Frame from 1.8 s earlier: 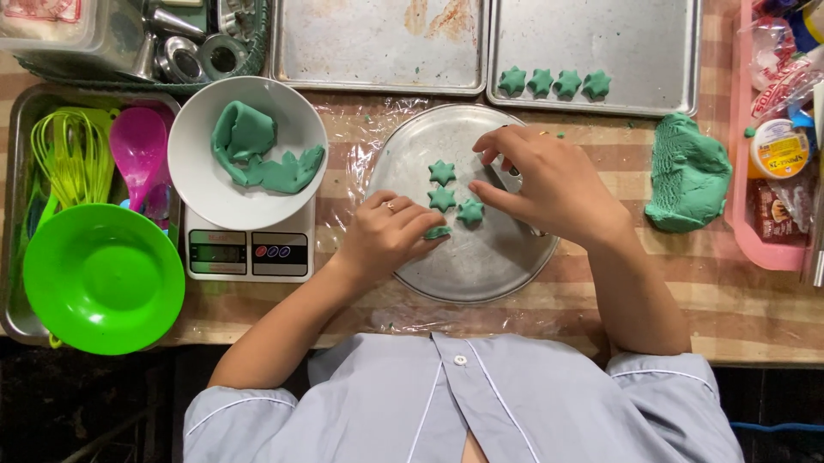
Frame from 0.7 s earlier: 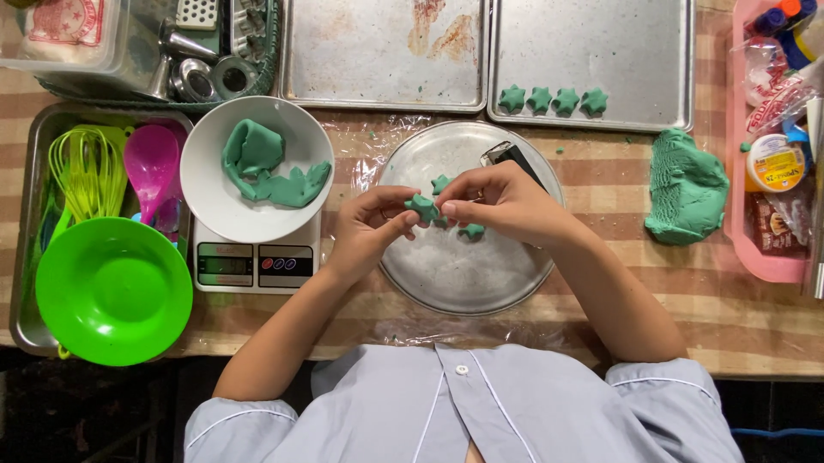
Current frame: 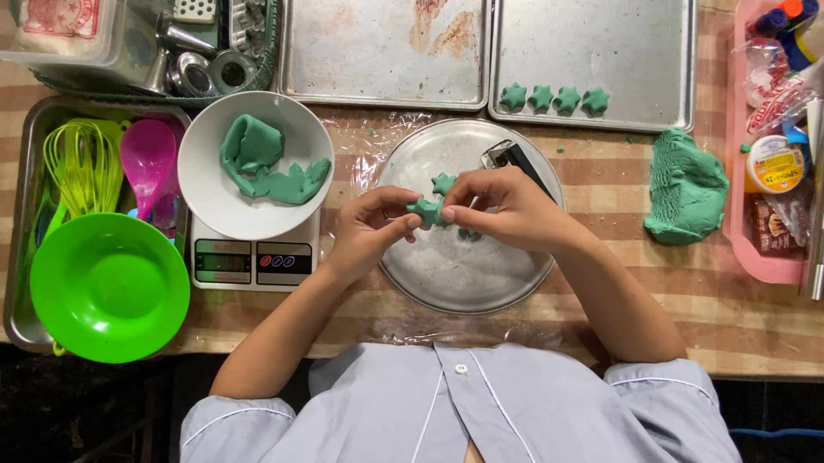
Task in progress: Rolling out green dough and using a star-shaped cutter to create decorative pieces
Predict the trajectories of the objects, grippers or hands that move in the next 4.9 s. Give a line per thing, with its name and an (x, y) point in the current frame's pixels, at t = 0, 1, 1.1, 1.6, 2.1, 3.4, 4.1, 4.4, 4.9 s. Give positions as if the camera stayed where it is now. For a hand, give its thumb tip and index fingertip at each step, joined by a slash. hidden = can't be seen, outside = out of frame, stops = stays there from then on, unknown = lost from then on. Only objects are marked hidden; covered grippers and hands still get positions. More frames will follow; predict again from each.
right hand: (445, 218)/(446, 217) (453, 202)/(441, 207) (449, 206)/(439, 210) (449, 206)/(451, 215) (440, 216)/(441, 222) (435, 218)/(433, 214) (438, 211)/(439, 214) (441, 206)/(446, 203) (445, 204)/(445, 201)

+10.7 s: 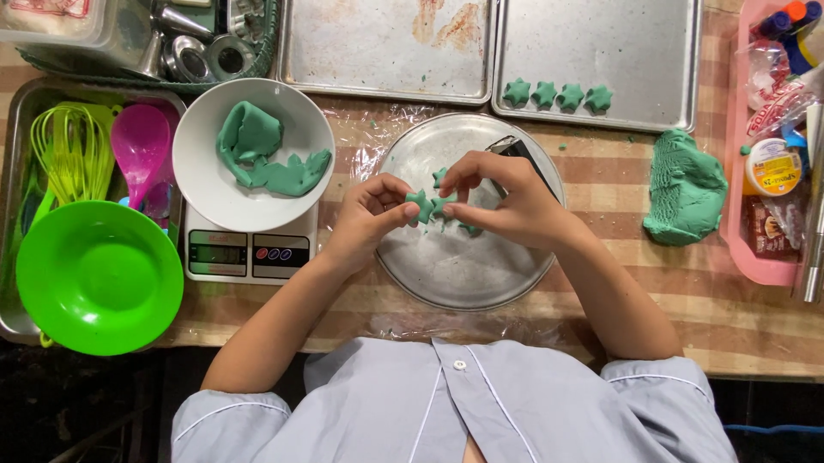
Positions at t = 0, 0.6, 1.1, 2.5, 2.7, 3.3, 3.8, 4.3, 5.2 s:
green dough star: (420, 206) (426, 199) (428, 203) (435, 229) (433, 221) (425, 201) (427, 215) (428, 222) (413, 191)
left hand: (420, 207)/(415, 192) (416, 205)/(424, 182) (417, 208)/(426, 187) (422, 232)/(423, 218) (417, 224)/(422, 193) (422, 218)/(414, 187) (418, 219)/(414, 175) (423, 226)/(420, 177) (413, 205)/(407, 175)
right hand: (441, 210)/(441, 191) (438, 205)/(434, 192) (441, 201)/(438, 199) (444, 220)/(439, 218) (445, 215)/(441, 211) (453, 193)/(426, 156) (442, 199)/(431, 194) (439, 215)/(435, 211) (432, 197)/(434, 184)

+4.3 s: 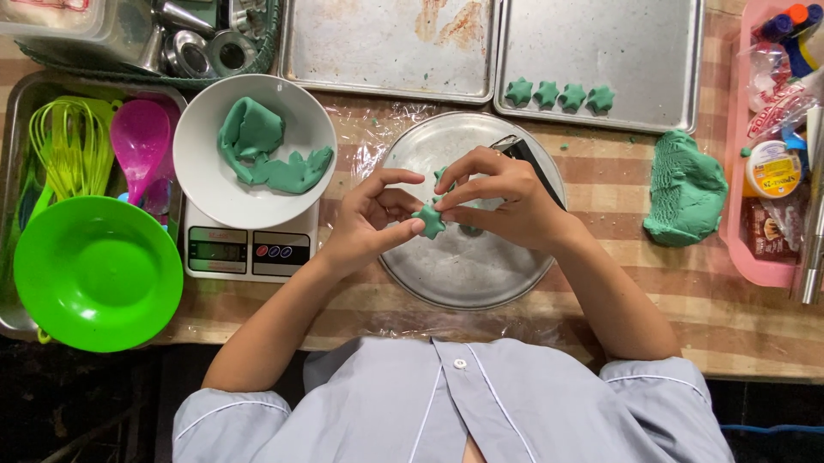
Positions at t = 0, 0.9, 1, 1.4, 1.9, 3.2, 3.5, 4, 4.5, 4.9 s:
green dough star: (429, 221) (414, 190) (416, 194) (420, 200) (423, 207) (424, 210) (423, 209) (421, 203) (422, 187) (441, 196)
left hand: (424, 225)/(422, 177) (414, 204)/(408, 174) (420, 208)/(415, 178) (420, 211)/(417, 183) (422, 219)/(419, 193) (423, 222)/(418, 197) (425, 222)/(420, 197) (418, 214)/(415, 189) (391, 183)/(413, 169) (420, 206)/(424, 180)
right hand: (440, 214)/(436, 210) (434, 196)/(435, 183) (435, 193)/(435, 187) (435, 197)/(432, 192) (439, 208)/(436, 212) (440, 211)/(443, 215) (438, 212)/(439, 215) (441, 207)/(445, 215) (437, 215)/(430, 161) (438, 210)/(431, 188)

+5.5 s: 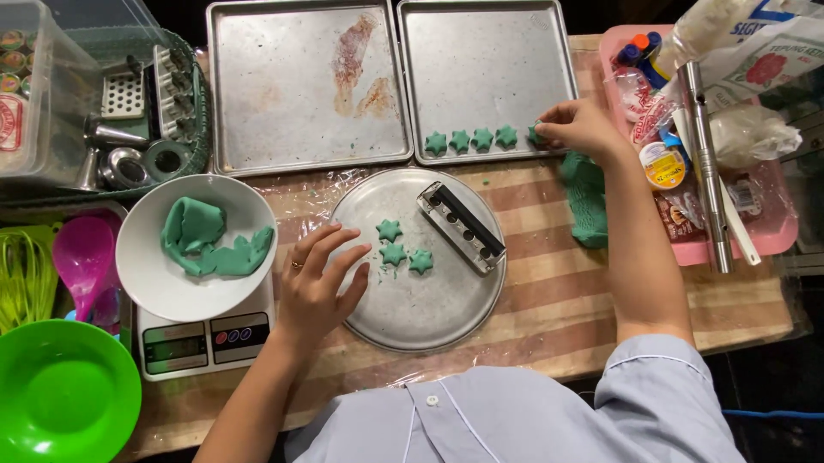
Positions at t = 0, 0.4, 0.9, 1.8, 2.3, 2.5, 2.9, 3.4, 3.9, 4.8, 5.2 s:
green dough star: (538, 135) (529, 136) (519, 141) stops
green dough star: (421, 261) (421, 261) (421, 261) (417, 263) (409, 265) (396, 274) (385, 272) stops
left hand: (365, 260)/(368, 247) (367, 261)/(372, 252) (369, 259)/(369, 245) (384, 267)/(382, 241) (394, 283)/(390, 252) (396, 292)/(393, 268) (377, 274)/(383, 259) (374, 275)/(382, 262) (370, 273)/(380, 262) (372, 275)/(380, 262) (377, 280)/(382, 260)
right hand: (537, 133)/(539, 122) (533, 133)/(529, 124) (533, 104)/(523, 92) (424, 277)/(422, 255) (411, 274)/(412, 256) (395, 286)/(393, 261) (398, 277)/(395, 261) (400, 275)/(398, 260) (391, 277)/(386, 272) (396, 277)/(394, 275) (400, 263)/(403, 260)

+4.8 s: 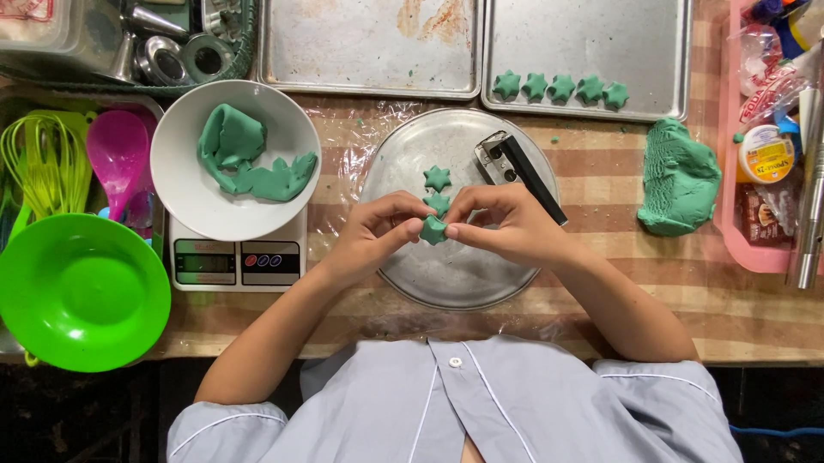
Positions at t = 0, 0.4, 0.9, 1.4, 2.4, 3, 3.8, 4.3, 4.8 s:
left hand: (419, 223)/(430, 210) (424, 229)/(433, 208) (428, 239)/(431, 193) (424, 231)/(425, 188) (432, 241)/(427, 199) (430, 238)/(424, 195) (423, 231)/(421, 189) (425, 237)/(420, 190) (433, 245)/(427, 194)
right hand: (447, 230)/(445, 228) (454, 216)/(457, 213) (446, 232)/(445, 233) (448, 229)/(450, 218) (444, 230)/(446, 232) (450, 221)/(453, 226) (443, 224)/(445, 221) (447, 212)/(445, 219) (447, 213)/(443, 219)

